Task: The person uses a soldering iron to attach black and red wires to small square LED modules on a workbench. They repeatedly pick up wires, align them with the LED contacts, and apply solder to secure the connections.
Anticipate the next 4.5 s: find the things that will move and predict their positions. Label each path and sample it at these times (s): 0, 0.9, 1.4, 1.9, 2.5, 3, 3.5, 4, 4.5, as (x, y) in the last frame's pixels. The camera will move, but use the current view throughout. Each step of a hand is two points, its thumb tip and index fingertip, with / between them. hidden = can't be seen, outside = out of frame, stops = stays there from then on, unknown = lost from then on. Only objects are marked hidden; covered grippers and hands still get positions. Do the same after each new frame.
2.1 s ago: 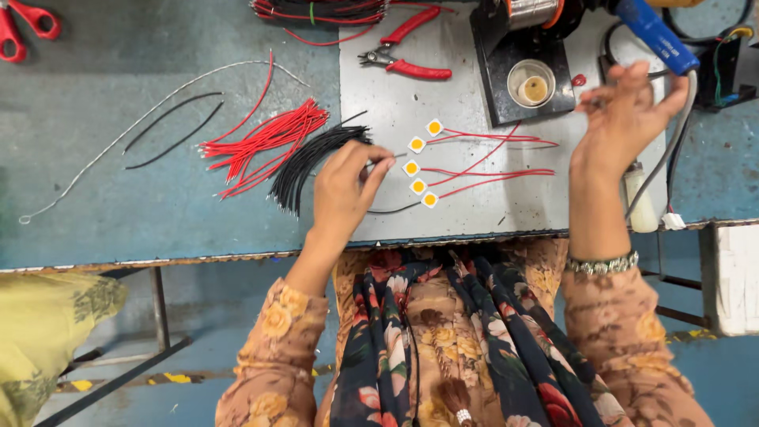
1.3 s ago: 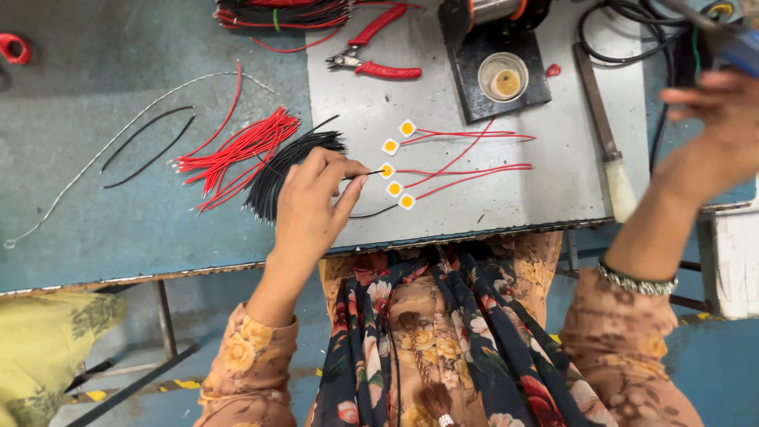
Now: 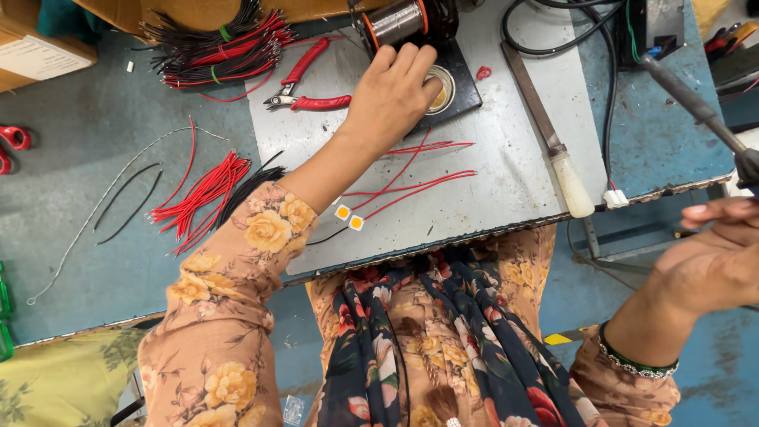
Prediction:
blue-handled soldering iron: (745, 159) outside outside (739, 253) (705, 247) (710, 229) (733, 230) (703, 213) (653, 207)
short black wire: hidden (272, 212) (279, 215) (290, 201) (292, 192) (300, 187) hidden hidden hidden
left hand: (421, 91)/(420, 88) (280, 216)/(283, 206) (286, 221)/(284, 213) (298, 203)/(298, 191) (298, 195)/(294, 187) (304, 193)/(300, 185) (299, 196)/(296, 189) (286, 183)/(283, 179) (285, 191)/(283, 193)
right hand: outside/(722, 224) outside outside outside (742, 271)/(728, 241) (750, 251)/(741, 228) outside/(755, 233) (737, 236)/(725, 214) (665, 186)/(624, 188)

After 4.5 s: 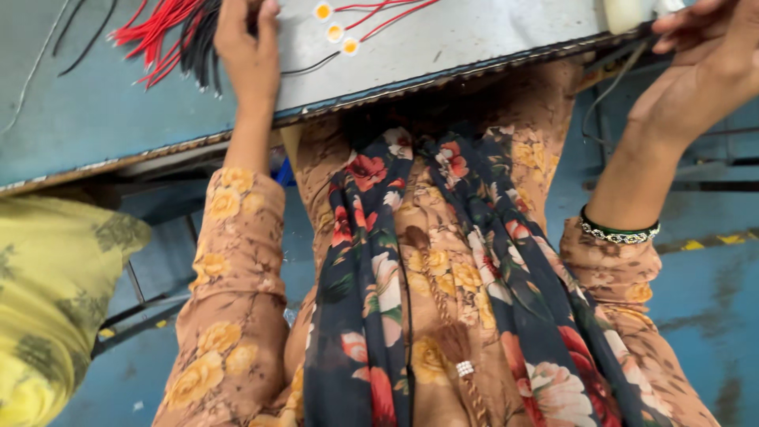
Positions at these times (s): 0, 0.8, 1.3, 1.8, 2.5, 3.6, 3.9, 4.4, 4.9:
blue-handled soldering iron: outside outside outside outside outside (412, 23) (407, 25) (394, 30) (384, 30)
short black wire: hidden outside outside outside (283, 3) (330, 39) stops
left hand: (267, 3)/(264, 7) outside outside outside (289, 12)/(285, 2) (327, 53)/(319, 38) stops
right hand: outside/(699, 23) outside outside outside outside (408, 28)/(437, 7) (402, 32)/(429, 11) (386, 36)/(413, 19) (377, 35)/(399, 20)

